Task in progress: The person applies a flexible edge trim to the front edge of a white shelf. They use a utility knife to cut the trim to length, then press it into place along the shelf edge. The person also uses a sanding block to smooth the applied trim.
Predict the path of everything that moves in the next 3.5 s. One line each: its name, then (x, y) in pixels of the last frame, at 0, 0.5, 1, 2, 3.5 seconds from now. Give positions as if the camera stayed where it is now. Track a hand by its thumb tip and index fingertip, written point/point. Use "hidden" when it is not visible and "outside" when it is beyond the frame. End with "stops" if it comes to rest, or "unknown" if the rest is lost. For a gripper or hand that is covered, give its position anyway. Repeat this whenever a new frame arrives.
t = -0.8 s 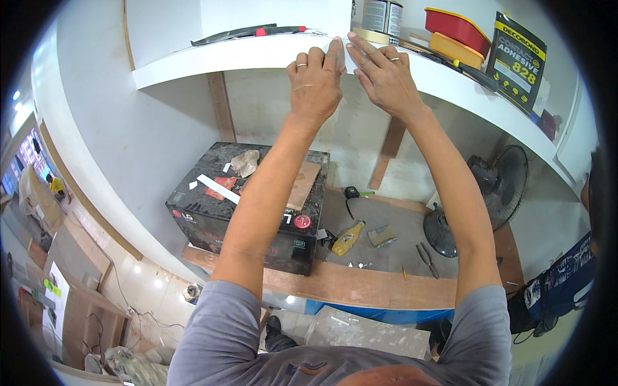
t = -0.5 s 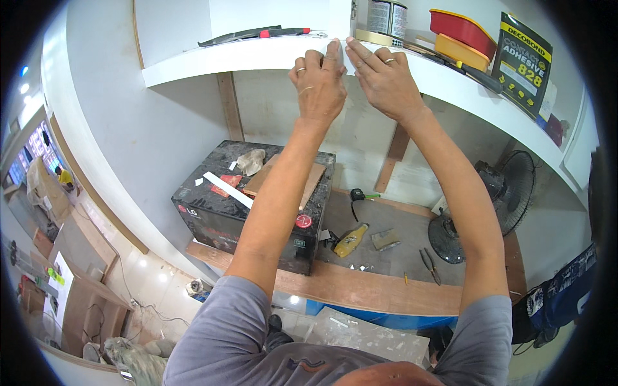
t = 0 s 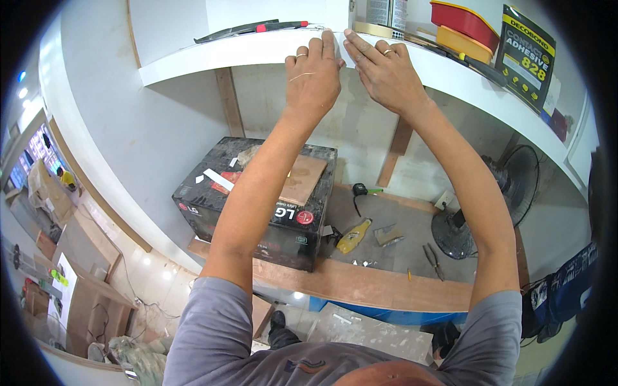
white edge trim strip: (343, 51) (330, 48) (345, 49) stops
left hand: (339, 65)/(326, 34) (331, 69)/(313, 33) (343, 71)/(324, 35) (316, 25)/(298, 25) (314, 42)/(299, 31)
right hand: (365, 68)/(350, 46) (364, 67)/(346, 39) (364, 67)/(359, 26) (400, 54)/(398, 41) (400, 50)/(394, 42)

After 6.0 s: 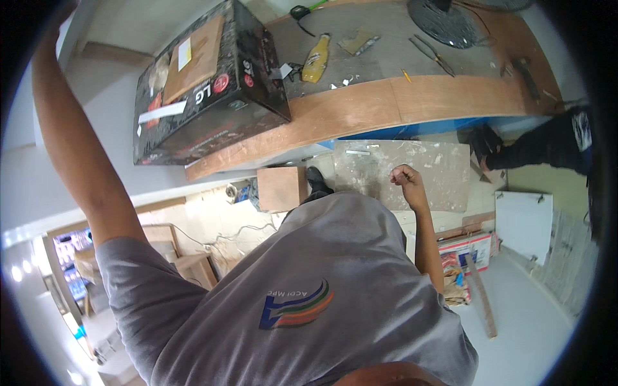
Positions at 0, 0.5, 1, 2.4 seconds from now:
right hand: (393, 172)/(393, 176) (391, 142)/(389, 144) (384, 169)/(387, 172) unknown

